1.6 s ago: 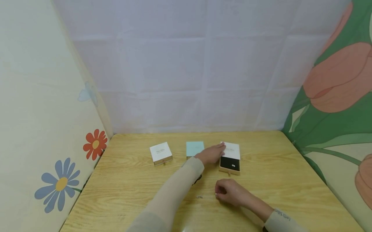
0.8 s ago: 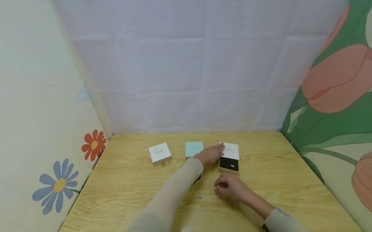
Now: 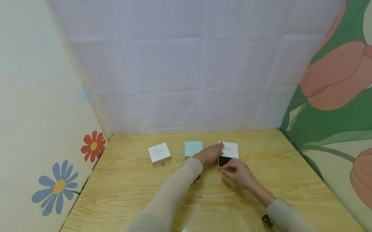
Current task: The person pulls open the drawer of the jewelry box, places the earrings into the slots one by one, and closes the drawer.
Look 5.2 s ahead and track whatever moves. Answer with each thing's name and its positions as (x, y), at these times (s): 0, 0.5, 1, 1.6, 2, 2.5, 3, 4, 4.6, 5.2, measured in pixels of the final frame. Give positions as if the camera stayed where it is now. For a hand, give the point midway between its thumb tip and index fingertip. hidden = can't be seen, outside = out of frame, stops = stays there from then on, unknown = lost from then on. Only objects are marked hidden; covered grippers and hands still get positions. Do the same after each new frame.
small pearly stud earring: (221, 170) (225, 165) (225, 162) hidden hidden hidden hidden hidden hidden hidden
right hand: (226, 173) (228, 166) (229, 164) (227, 164) (228, 164) (228, 165) (227, 164) (227, 165) stops

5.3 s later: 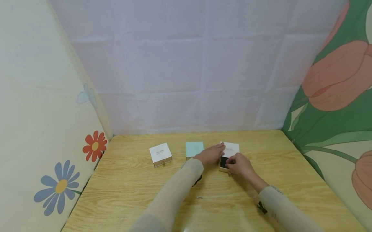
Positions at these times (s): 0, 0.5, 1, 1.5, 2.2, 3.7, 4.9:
right hand: (230, 166) (230, 167) (231, 166) (237, 165) (233, 179) (230, 177) (230, 172)

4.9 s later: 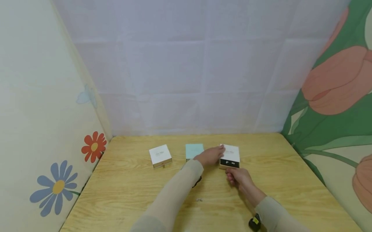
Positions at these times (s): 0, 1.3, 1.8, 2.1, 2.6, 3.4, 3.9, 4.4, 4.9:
right hand: (230, 174) (229, 168) (229, 166) (229, 166) (229, 166) (227, 166) (223, 167) (217, 166) (208, 165)

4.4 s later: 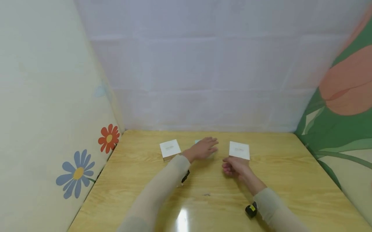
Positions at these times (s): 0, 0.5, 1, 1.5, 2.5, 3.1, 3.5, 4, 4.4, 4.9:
left hand: (221, 146) (209, 146) (204, 146) stops
right hand: (225, 162) (217, 162) (210, 162) (207, 162) (205, 161) (205, 161) stops

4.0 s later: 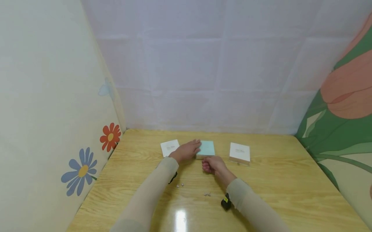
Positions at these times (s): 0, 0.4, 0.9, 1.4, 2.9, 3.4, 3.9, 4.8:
right hand: (206, 163) (206, 163) (206, 164) (206, 165) (206, 168) (206, 170) (206, 171) (206, 173)

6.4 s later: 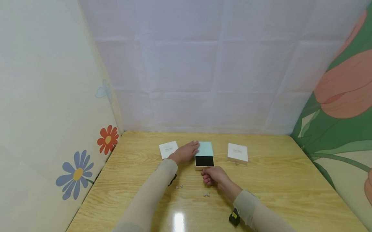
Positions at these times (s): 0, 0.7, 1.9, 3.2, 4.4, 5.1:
small silver stud earring: (209, 195) (209, 195) (209, 195) (209, 195) (208, 193) (208, 188)
right hand: (205, 175) (206, 176) (206, 177) (210, 192) (212, 193) (211, 189)

